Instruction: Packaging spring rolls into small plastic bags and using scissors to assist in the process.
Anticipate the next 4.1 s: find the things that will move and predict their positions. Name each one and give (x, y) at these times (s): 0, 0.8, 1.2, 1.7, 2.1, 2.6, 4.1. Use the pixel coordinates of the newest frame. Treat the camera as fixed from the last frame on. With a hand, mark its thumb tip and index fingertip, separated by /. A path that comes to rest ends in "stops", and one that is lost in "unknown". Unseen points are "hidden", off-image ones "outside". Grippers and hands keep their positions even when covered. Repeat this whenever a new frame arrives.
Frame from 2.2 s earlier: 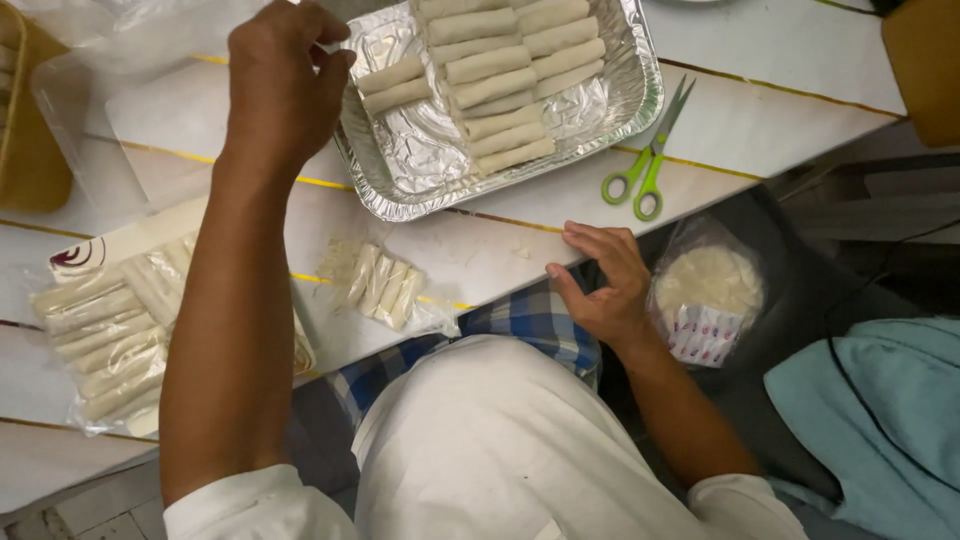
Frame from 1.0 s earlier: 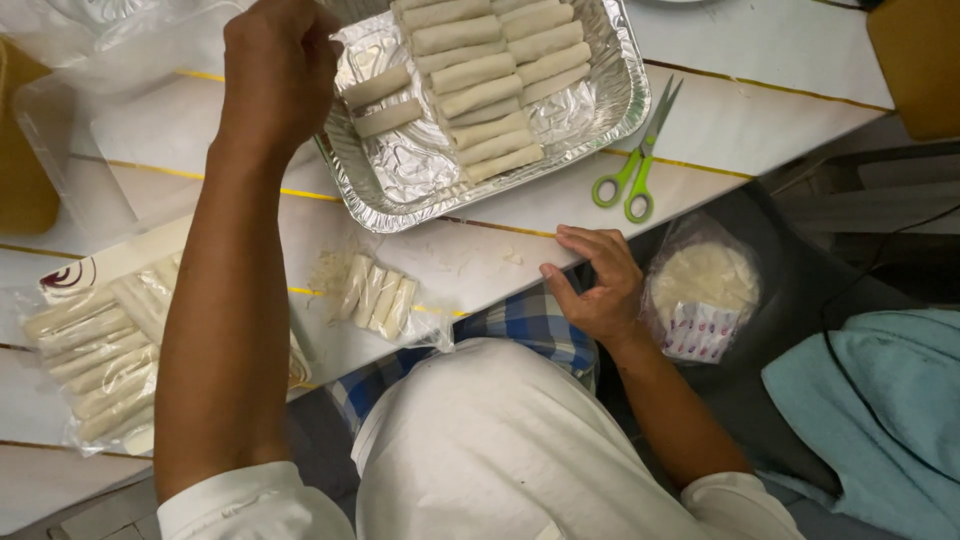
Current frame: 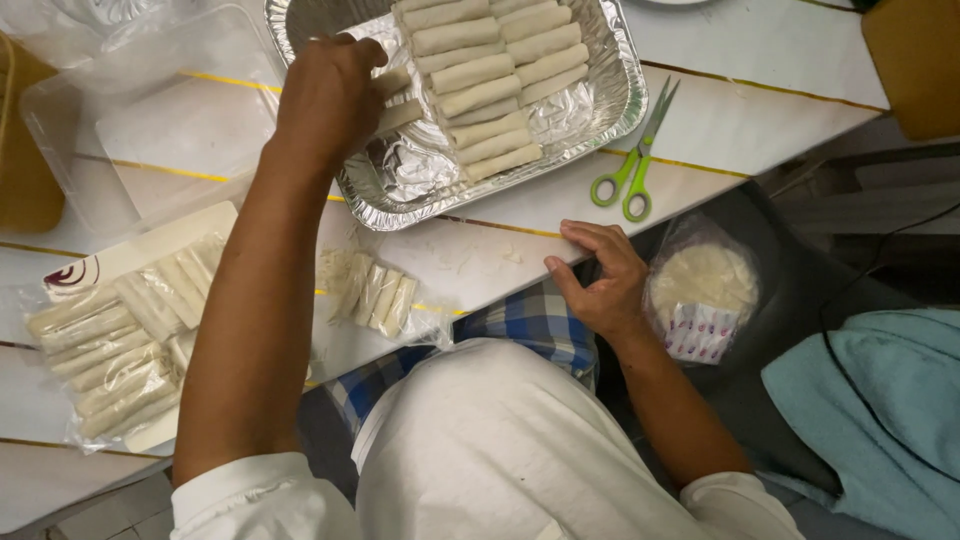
spring roll: (398, 116) (386, 132) (380, 140) (381, 210) (354, 223) (369, 227) (389, 294)
left hand: (398, 78)/(368, 78) (386, 113)/(381, 109) (395, 155)/(376, 134) (402, 231)/(371, 191) (335, 216)/(351, 204) (347, 222)/(362, 213) (392, 320)/(379, 289)
right hand: (548, 257)/(564, 232) (548, 257)/(565, 232) (600, 214)/(623, 186) (595, 213)/(611, 206) (606, 217)/(620, 207) (614, 212)/(624, 209) (601, 221)/(616, 212)

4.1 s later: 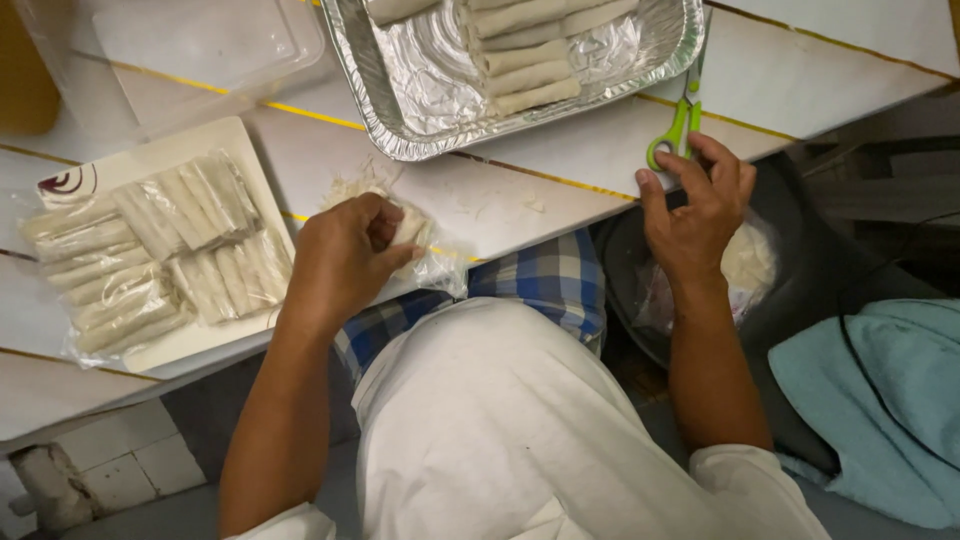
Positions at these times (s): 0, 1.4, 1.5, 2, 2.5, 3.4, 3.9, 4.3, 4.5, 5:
spring roll: (406, 228) (409, 81) (425, 47) (435, 64) (420, 67) stops
spring roll: (399, 8) (399, 8) (399, 8) (399, 8) outside (389, 142) (436, 201) (470, 209) (535, 213) (493, 292)
left hand: (408, 256)/(397, 222) (419, 71)/(388, 82) (424, 69)/(408, 49) (438, 57)/(431, 2) outside (372, 135)/(380, 117) (437, 202)/(414, 182) (457, 218)/(431, 191) (440, 279)/(410, 271) (461, 295)/(447, 297)
right hand: (640, 169)/(657, 159) (649, 168)/(664, 157) (650, 169)/(666, 155) (656, 167)/(672, 152) (666, 163)/(682, 149) (511, 240)/(513, 212) (441, 237)/(447, 189) (467, 230)/(472, 195) (527, 235)/(537, 199) (499, 307)/(493, 279)

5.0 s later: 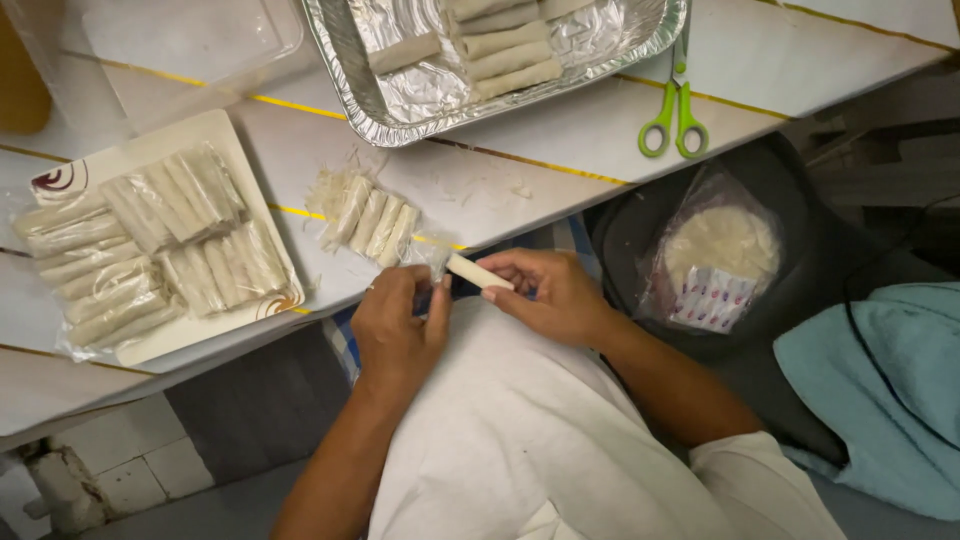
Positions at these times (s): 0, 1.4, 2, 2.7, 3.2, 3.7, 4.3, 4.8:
spring roll: (478, 274) (453, 252) (435, 257) (433, 257) (425, 252) stops
left hand: (448, 279)/(433, 281) (444, 293)/(445, 292) (442, 299)/(450, 297) (434, 304)/(436, 299) (429, 309)/(434, 309) (451, 326)/(460, 325) (452, 325)/(455, 328) (463, 335)/(460, 323)
right hand: (486, 292)/(480, 263) (460, 268)/(472, 253) (458, 293)/(454, 258) (446, 298)/(437, 273) (439, 282)/(450, 251) (418, 284)/(428, 237) (416, 281)/(431, 229) (423, 272)/(430, 216)

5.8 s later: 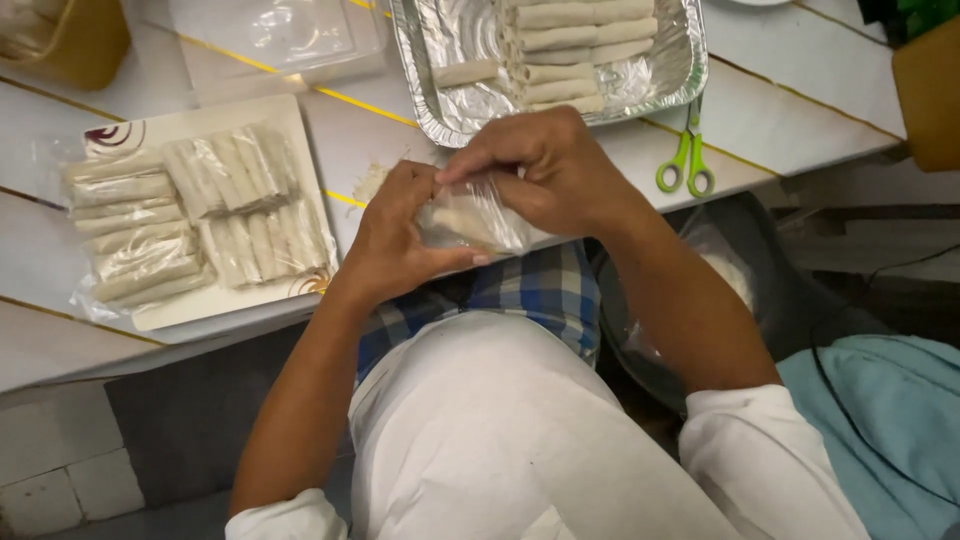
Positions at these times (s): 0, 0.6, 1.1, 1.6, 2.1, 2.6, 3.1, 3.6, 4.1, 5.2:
spring roll: (466, 222) (442, 217) (440, 224) (445, 239) (450, 233) (449, 241) (456, 258) (455, 259) (456, 260) (470, 214)
small plastic bag of spring rolls: (466, 219) (442, 237) (442, 252) (443, 266) (443, 261) (441, 268) (441, 278) (443, 279) (442, 278) (457, 212)
left hand: (485, 260)/(453, 202) (438, 226)/(435, 213) (424, 223)/(424, 211) (437, 242)/(434, 221) (405, 255)/(417, 234) (429, 268)/(416, 235) (422, 275)/(411, 230) (435, 285)/(419, 235) (432, 282)/(414, 229) (442, 233)/(434, 170)
right hand: (455, 172)/(445, 176) (439, 126)/(430, 93) (470, 173)/(452, 167) (469, 224)/(477, 220) (490, 197)/(498, 202) (500, 234)/(507, 237) (497, 273)/(502, 251) (484, 280)/(493, 264) (484, 272)/(497, 267) (487, 256)/(494, 258)

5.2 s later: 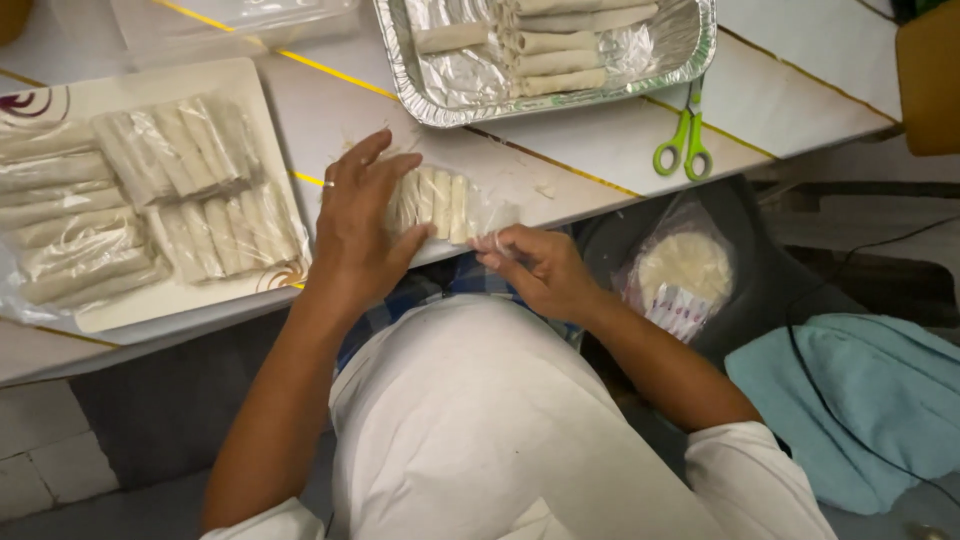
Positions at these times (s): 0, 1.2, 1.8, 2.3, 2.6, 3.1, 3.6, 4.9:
spring roll: (451, 37) (451, 37) (451, 37) (451, 37) (451, 37) (451, 37) (451, 37) (477, 187)
small plastic bag of spring rolls: (444, 206) (440, 209) (441, 206) (446, 202) (442, 202) (443, 200) (452, 206) (494, 220)
left hand: (428, 227)/(418, 160) (445, 250)/(417, 182) (442, 250)/(400, 195) (438, 233)/(395, 185) (434, 232)/(385, 187) (429, 237)/(376, 189) (443, 71)/(448, 38) (478, 203)/(470, 159)
right hand: (477, 255)/(485, 256) (474, 285)/(469, 285) (493, 291)/(486, 282) (501, 297)/(490, 262) (488, 300)/(481, 266) (482, 292)/(476, 258) (506, 293)/(503, 246) (525, 269)/(537, 209)

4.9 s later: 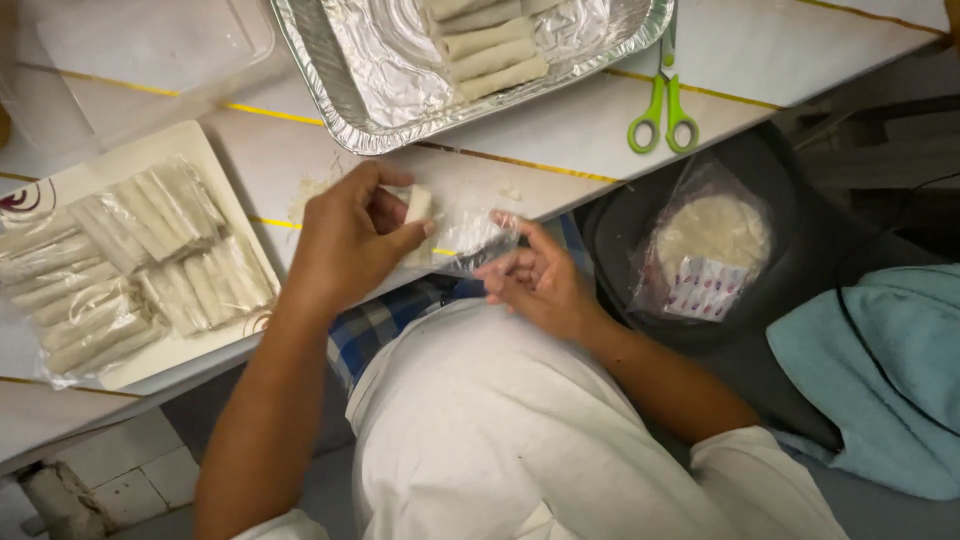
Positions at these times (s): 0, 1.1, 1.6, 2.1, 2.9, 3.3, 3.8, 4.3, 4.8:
spring roll: (418, 212) (424, 219) (425, 222) (472, 273) (466, 262) (486, 273) (534, 278) (569, 270) (556, 275)
small plastic bag of spring rolls: (454, 235) (458, 237) (457, 235) (414, 224) stops
left hand: (420, 229)/(407, 183) (431, 236)/(408, 200) (430, 237)/(407, 200) (476, 277)/(447, 237) (455, 261)/(454, 234) (475, 277)/(462, 245) (535, 302)/(509, 254) (535, 282)/(502, 282) (529, 276)/(509, 270)
right hand: (489, 284)/(498, 217) (499, 293)/(518, 212) (499, 294)/(508, 223) (520, 288)/(526, 232) (528, 280)/(539, 231) (530, 300)/(556, 244) (533, 307)/(543, 270) (569, 297)/(578, 264) (560, 297)/(562, 267)

